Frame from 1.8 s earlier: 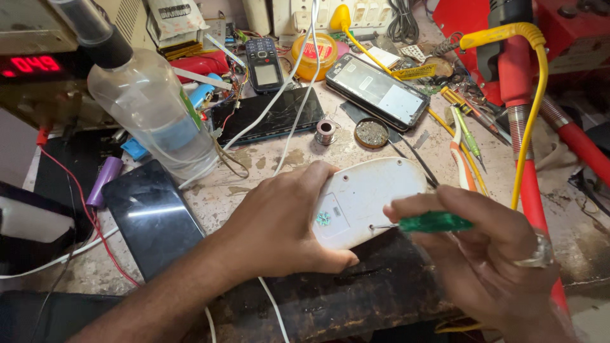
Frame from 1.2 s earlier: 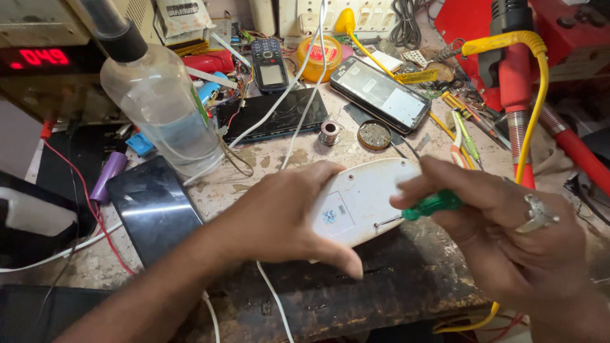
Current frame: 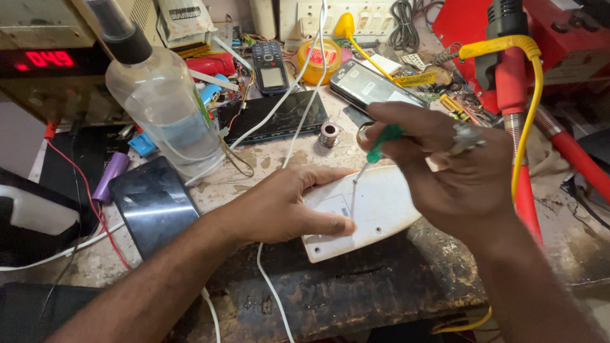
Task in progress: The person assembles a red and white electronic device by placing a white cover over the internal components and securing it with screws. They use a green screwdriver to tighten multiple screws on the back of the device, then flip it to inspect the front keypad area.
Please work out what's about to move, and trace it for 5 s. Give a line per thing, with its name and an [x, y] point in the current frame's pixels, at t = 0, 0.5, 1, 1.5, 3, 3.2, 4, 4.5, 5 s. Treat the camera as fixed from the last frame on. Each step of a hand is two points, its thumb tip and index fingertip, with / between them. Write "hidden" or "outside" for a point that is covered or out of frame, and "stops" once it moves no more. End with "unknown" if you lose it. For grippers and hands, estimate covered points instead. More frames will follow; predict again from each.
green-handled screwdriver: [375, 155] [374, 151] [374, 148] [382, 141] [445, 133] [448, 134] [491, 175] [476, 168] [472, 174]
right hand: [385, 146]/[380, 110] [372, 165]/[377, 114] [366, 161]/[380, 108] [375, 147]/[425, 72] [436, 146]/[465, 90] [437, 141]/[472, 95] [481, 182]/[539, 136] [456, 180]/[515, 125] [460, 185]/[507, 126]

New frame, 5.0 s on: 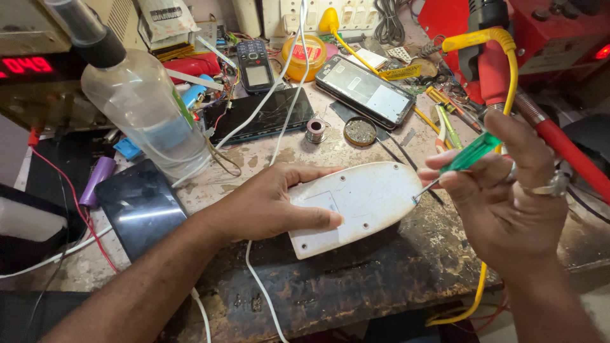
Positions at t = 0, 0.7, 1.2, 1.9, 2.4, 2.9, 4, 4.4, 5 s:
red and white folding lamp device: [355, 207] [362, 201] [361, 197] [374, 193] [379, 194] [383, 190] [371, 200] stops
green-handled screwdriver: [457, 165] [466, 159] [409, 191] [367, 214] [354, 209] [349, 220] [346, 142] [336, 153] [332, 156]
left hand: [335, 222]/[343, 178] [341, 216]/[345, 176] [314, 271]/[335, 165] [332, 267]/[350, 172] [333, 262]/[346, 174] [338, 254]/[345, 175] [340, 259]/[352, 167] [342, 259]/[350, 174] [339, 257]/[358, 163]
right hand: [447, 176]/[490, 116] [449, 169]/[510, 124] [393, 209]/[468, 140] [367, 238]/[400, 180] [363, 221]/[370, 173] [359, 238]/[365, 201] [340, 165]/[371, 100] [339, 161]/[353, 115] [325, 172]/[325, 120]

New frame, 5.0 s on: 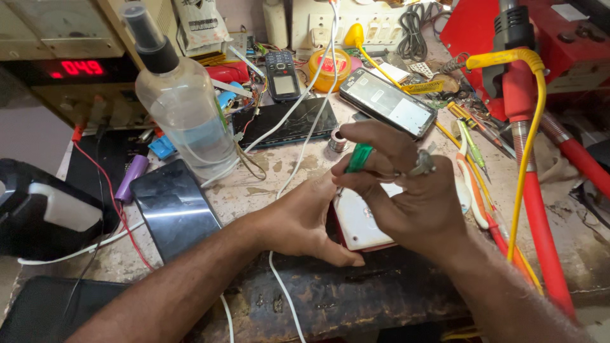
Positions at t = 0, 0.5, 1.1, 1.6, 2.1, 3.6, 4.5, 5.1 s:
red and white folding lamp device: [386, 210] [394, 208] [392, 207] [392, 206] [381, 211] [380, 209] [372, 163] [370, 188]
green-handled screwdriver: [355, 165] [350, 172] [347, 178] [358, 171] [449, 156] hidden hidden hidden
left hand: [356, 265]/[377, 173] [358, 265]/[382, 179] [354, 265]/[375, 191] [353, 264]/[373, 187] [349, 274]/[351, 174] [351, 260]/[354, 172] [330, 155]/[356, 170] [347, 186]/[356, 142]
right hand: [347, 181]/[350, 130] [345, 186]/[348, 139] [337, 188]/[352, 143] [355, 179]/[383, 127] [440, 167]/[455, 129] [581, 292]/[601, 283] [446, 186]/[461, 181] [376, 234]/[421, 156]

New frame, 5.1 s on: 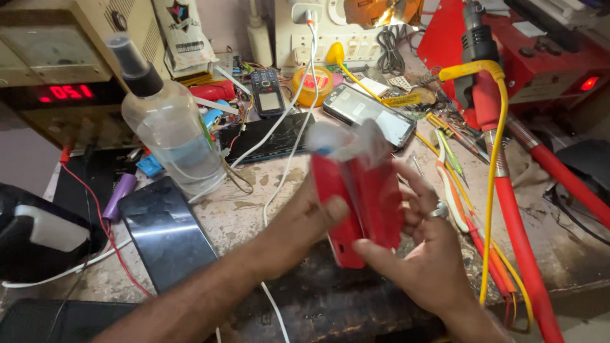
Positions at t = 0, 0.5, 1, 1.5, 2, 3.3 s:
red and white folding lamp device: [356, 198] [358, 209] [403, 223] [358, 209] [370, 209] [347, 205]
left hand: [332, 197]/[341, 154] [349, 238]/[345, 178] [363, 242]/[344, 192] [356, 252]/[323, 142] [327, 189]/[310, 140] [328, 239]/[330, 145]
right hand: [364, 243]/[403, 165] [373, 247]/[377, 175] [492, 229]/[473, 158] [374, 246]/[377, 171] [472, 185]/[471, 132] [355, 245]/[331, 156]

